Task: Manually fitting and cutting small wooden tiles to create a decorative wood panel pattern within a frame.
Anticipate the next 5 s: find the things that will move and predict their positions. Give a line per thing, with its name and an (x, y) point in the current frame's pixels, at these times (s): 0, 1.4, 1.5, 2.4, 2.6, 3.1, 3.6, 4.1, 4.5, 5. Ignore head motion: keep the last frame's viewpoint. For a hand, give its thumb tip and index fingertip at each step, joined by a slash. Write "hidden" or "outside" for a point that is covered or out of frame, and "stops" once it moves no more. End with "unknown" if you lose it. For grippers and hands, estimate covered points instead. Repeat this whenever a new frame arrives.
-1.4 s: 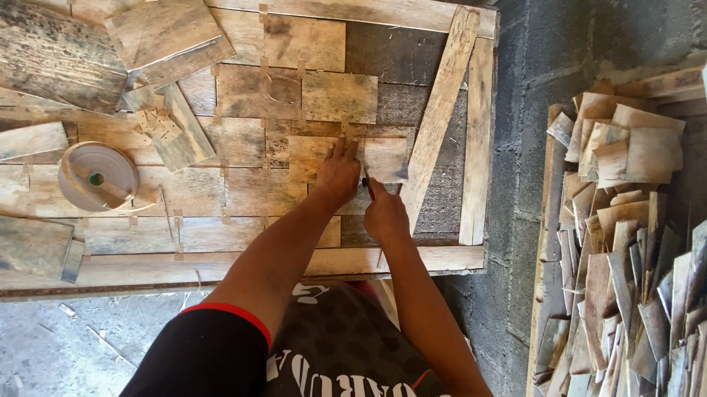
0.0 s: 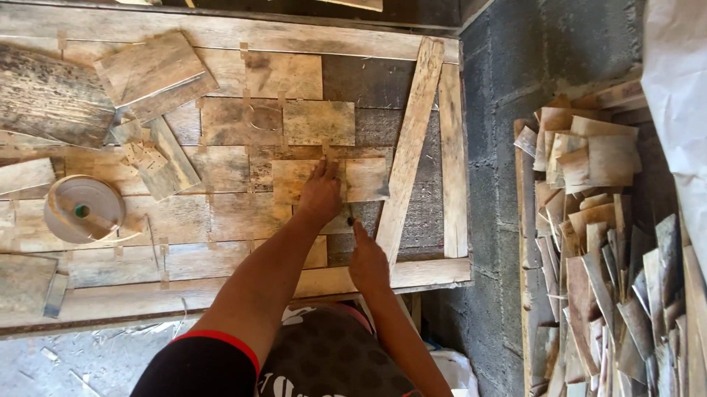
red utility knife: (355, 228) (341, 178) (340, 179) (350, 228) (355, 237) (416, 221) (424, 219) stops
small square veneer offcut: (367, 179) (367, 179) (367, 179) (367, 179) (367, 179) (367, 179) (363, 179) (366, 181) (382, 202) (561, 159)
right hand: (357, 249)/(357, 220) (350, 198)/(352, 168) (349, 201)/(351, 169) (355, 247)/(356, 219) (359, 253)/(356, 226) (415, 228)/(430, 223) (384, 183)/(390, 178) (384, 181)/(383, 183) (400, 211)/(400, 211) (553, 189)/(556, 184)

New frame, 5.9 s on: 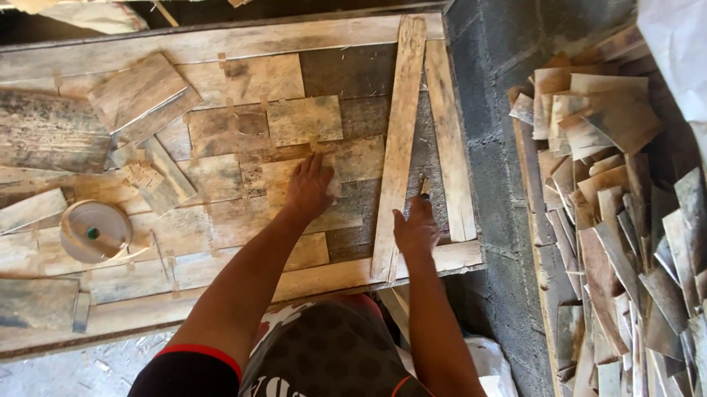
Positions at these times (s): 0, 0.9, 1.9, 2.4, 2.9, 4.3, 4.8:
red utility knife: (423, 201) (381, 199) (331, 191) (331, 203) (340, 232) (412, 218) (412, 219)
small rectangular veneer tile: (298, 182) (285, 184) (287, 177) (287, 175) (289, 177) (319, 187) (321, 186)
left hand: (330, 197)/(330, 167) (318, 195)/(326, 174) (326, 192)/(333, 182) (327, 191)/(331, 182) (324, 193)/(332, 181) (316, 219)/(315, 181) (303, 197)/(300, 167)
right hand: (394, 213)/(411, 203) (380, 206)/(391, 185) (350, 210)/(345, 183) (349, 219)/(344, 194) (351, 240)/(349, 217) (418, 220)/(429, 213) (419, 221)/(429, 214)

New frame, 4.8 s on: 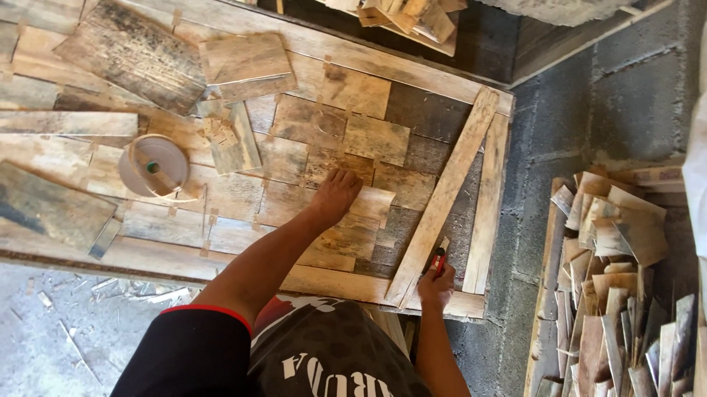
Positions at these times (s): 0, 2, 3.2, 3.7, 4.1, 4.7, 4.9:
small rectangular veneer tile: (360, 204) (346, 237) (335, 230) (289, 193) stops
large dark-speckled veneer sheet: (135, 55) (135, 64) (174, 87) (280, 93) (366, 194) (394, 197) (392, 195)
left hand: (348, 208)/(357, 181) (160, 107)/(154, 99) (172, 158)/(162, 151) (244, 160)/(239, 150) (310, 161)/(318, 156) (346, 198)/(348, 194) (354, 216)/(355, 208)
right hand: (434, 266)/(444, 264) (428, 254)/(453, 245) (363, 233)/(361, 225) (340, 179)/(341, 169) (429, 190)/(460, 174) (403, 244)/(404, 241) (397, 240)/(399, 237)

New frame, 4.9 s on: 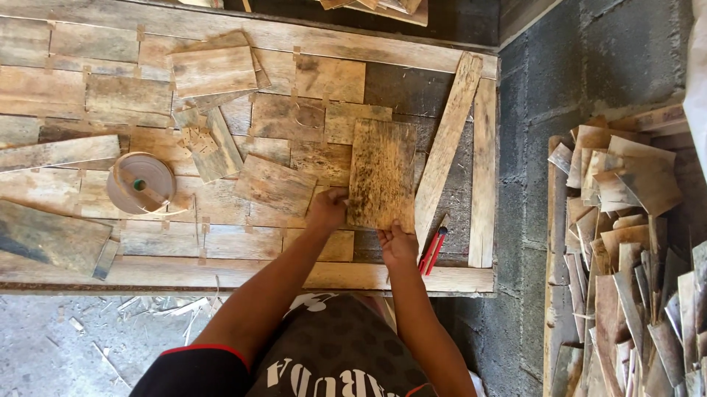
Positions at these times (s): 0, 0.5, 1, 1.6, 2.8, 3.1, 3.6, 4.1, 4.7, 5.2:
small rectangular veneer tile: (276, 184) (276, 184) (278, 188) (271, 192) (273, 168) stops
long wooden straightedge strip: (442, 158) (442, 158) (442, 158) (442, 158) (436, 169) stops
left hand: (347, 202)/(347, 195) (319, 196)/(327, 190) (264, 185)/(277, 162) (255, 173)/(259, 172) (253, 179)/(250, 174) (272, 184)/(265, 179) (362, 204)/(343, 189) (353, 204)/(341, 193) (354, 204)/(340, 188) (352, 186)/(351, 185)
right hand: (396, 220)/(398, 217) (401, 225)/(411, 223) (402, 235)/(422, 223) (405, 232)/(410, 228) (422, 241)/(430, 233) (413, 251)/(439, 242) (394, 256)/(434, 236) (395, 256)/(438, 240) (393, 256)/(436, 240) (401, 255)/(441, 239)

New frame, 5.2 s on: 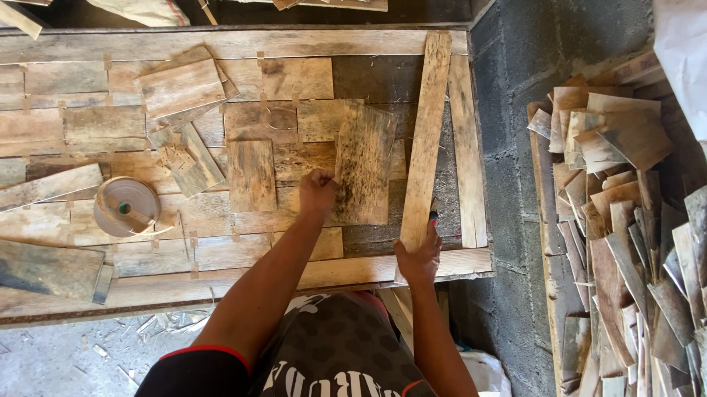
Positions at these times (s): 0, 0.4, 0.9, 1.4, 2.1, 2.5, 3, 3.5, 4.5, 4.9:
large dark-speckled veneer sheet: (365, 164) (343, 155) (310, 164) (325, 151) (320, 151) stops
long wooden straightedge strip: (423, 153) (433, 152) (437, 154) (428, 157) (358, 139) (349, 143) stops
left hand: (338, 181)/(336, 180) (303, 134)/(310, 135) (352, 154)/(336, 146) (371, 152)/(360, 141) (316, 172)/(294, 143) (309, 177)/(296, 150) (318, 174)/(305, 148) (345, 177)/(341, 139) stops
right hand: (395, 243)/(434, 221) (404, 241)/(441, 222) (409, 243)/(443, 226) (402, 247)/(435, 226) (354, 240)/(383, 213) (346, 244)/(374, 213) (342, 243)/(371, 215) (340, 236)/(370, 210) (341, 232)/(368, 203) (341, 231)/(369, 203)

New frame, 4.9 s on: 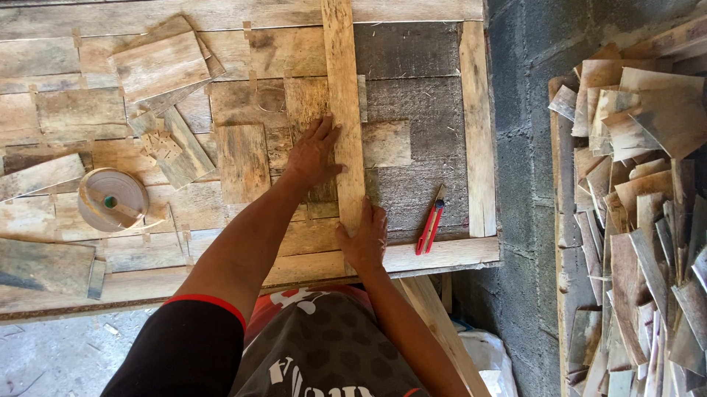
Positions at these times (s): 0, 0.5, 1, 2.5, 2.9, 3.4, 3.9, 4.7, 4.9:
red utility knife: (430, 225) (430, 225) (430, 225) (405, 182) (367, 118) (358, 108) (359, 108) (360, 114) (359, 116)
long wooden straightedge strip: (345, 126) (345, 127) (345, 127) (343, 141) (345, 144) (346, 139) (347, 137) stops
left hand: (345, 171)/(339, 124) (348, 167)/(337, 127) (348, 162)/(346, 113) (351, 169)/(351, 105) (352, 169)/(352, 100) stops
right hand: (339, 227)/(369, 196) (338, 227)/(367, 200) (337, 228)/(366, 202) (401, 191)/(410, 181) (367, 133)/(373, 106) (362, 120)/(367, 98) (365, 123)/(367, 100) (366, 134)/(369, 110) (366, 136)/(367, 112)

